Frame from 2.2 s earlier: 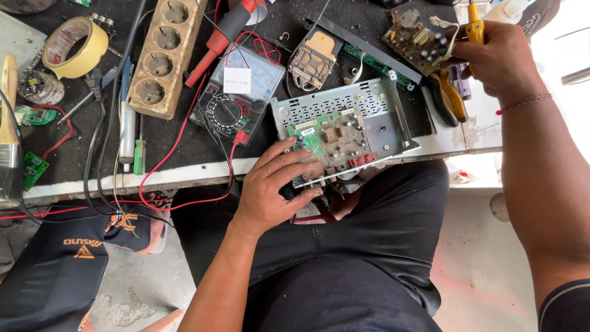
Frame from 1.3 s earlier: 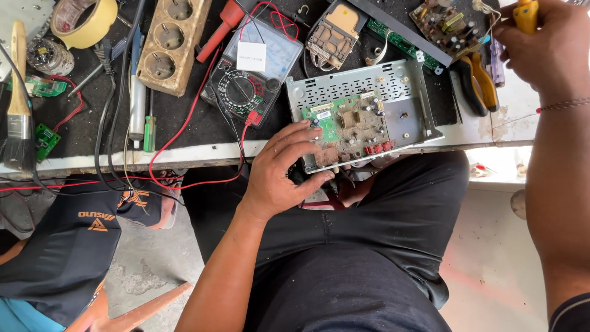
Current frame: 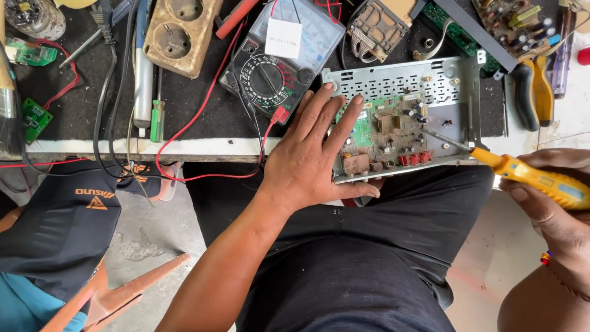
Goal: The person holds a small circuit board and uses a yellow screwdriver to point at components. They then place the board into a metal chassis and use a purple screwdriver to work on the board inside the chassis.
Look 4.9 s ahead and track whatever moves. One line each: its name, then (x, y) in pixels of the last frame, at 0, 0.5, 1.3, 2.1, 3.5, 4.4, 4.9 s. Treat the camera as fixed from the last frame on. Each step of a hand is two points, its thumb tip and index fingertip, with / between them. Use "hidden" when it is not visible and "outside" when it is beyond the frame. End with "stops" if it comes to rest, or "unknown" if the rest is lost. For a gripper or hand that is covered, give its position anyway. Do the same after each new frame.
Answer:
yellow screwdriver: (510, 167) (543, 160) (520, 144) (522, 130) (486, 85) (478, 91) (478, 83)
left hand: (382, 197)/(360, 100) (381, 186)/(359, 95) (386, 179)/(365, 101) (388, 177)/(364, 101) (389, 172)/(361, 101) stops
right hand: (515, 184)/(526, 158) outside/(584, 161) (530, 143)/(586, 138) outside/(529, 130) (540, 115)/(560, 121) (532, 126)/(554, 145) (554, 113)/(557, 138)

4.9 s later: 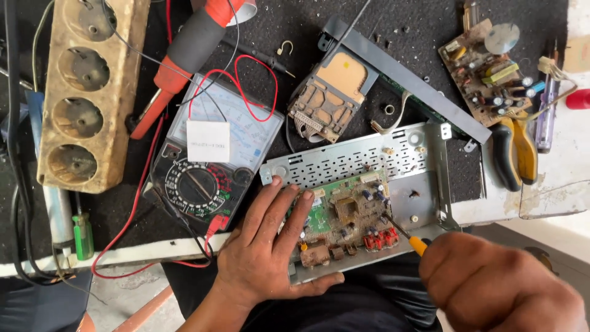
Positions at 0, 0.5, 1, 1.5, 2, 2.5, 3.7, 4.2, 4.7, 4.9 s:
yellow screwdriver: (419, 246) (543, 242) (483, 277) outside (541, 172) (483, 166) stops
purple screwdriver: (549, 103) (549, 103) (549, 103) (549, 103) (549, 103) (549, 103) (548, 235) (482, 241) (482, 255) (474, 251)
left hand: (345, 277)/(312, 193) (339, 277)/(304, 196) (344, 292)/(314, 215) (335, 280)/(310, 212) (334, 280)/(311, 214) (325, 281)/(314, 221) (329, 281)/(316, 219) (332, 282)/(318, 216) stops
right hand: outside (559, 296)/outside (437, 261)/(452, 224) outside (576, 204)/outside (471, 187)/(487, 186) (565, 230)/outside (466, 234)/(514, 221) (445, 250)/(458, 235) (443, 242)/(461, 234)

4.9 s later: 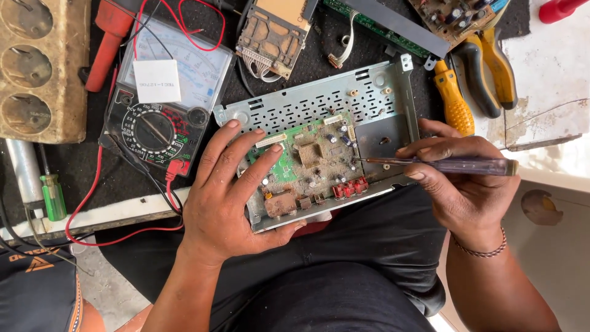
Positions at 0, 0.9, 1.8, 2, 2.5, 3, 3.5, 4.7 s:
purple screwdriver: (439, 164) (450, 164) (444, 163) (446, 164) (443, 162) (441, 163) (441, 172) (444, 177)
right hand: (412, 169)/(430, 157) (400, 168)/(423, 163) (399, 166)/(424, 161) (398, 168)/(424, 163) (398, 166)/(423, 161) (394, 168)/(418, 160) (396, 174)/(420, 169) (397, 173)/(420, 171)

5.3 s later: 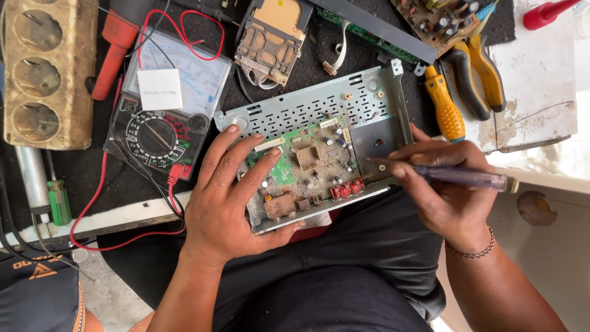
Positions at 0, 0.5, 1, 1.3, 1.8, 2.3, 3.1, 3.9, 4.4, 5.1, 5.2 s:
purple screwdriver: (442, 173) (427, 175) (439, 178) (439, 178) (432, 177) (443, 178) (444, 174) (518, 151) (517, 147) (428, 175) (423, 176)
right hand: (396, 168)/(423, 167) (387, 172)/(414, 169) (396, 168)/(427, 170) (397, 166)/(425, 168) (392, 170)/(424, 171) (400, 166)/(429, 168) (402, 164)/(429, 166) (492, 144)/(502, 145) (476, 141)/(494, 142) (384, 177)/(392, 171) (381, 179)/(387, 172)

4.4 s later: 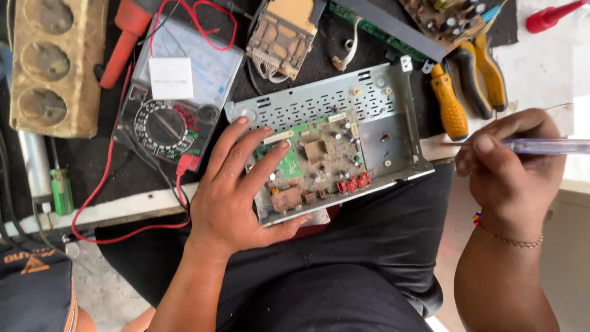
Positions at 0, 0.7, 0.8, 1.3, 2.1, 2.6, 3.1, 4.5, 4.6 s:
purple screwdriver: (521, 146) (436, 170) (431, 171) (432, 171) (441, 170) stops
right hand: (481, 139)/(498, 140) (392, 172)/(400, 167) (389, 174)/(396, 167) (390, 173)/(395, 166) (396, 167)/(407, 168) (396, 167)/(404, 167) stops

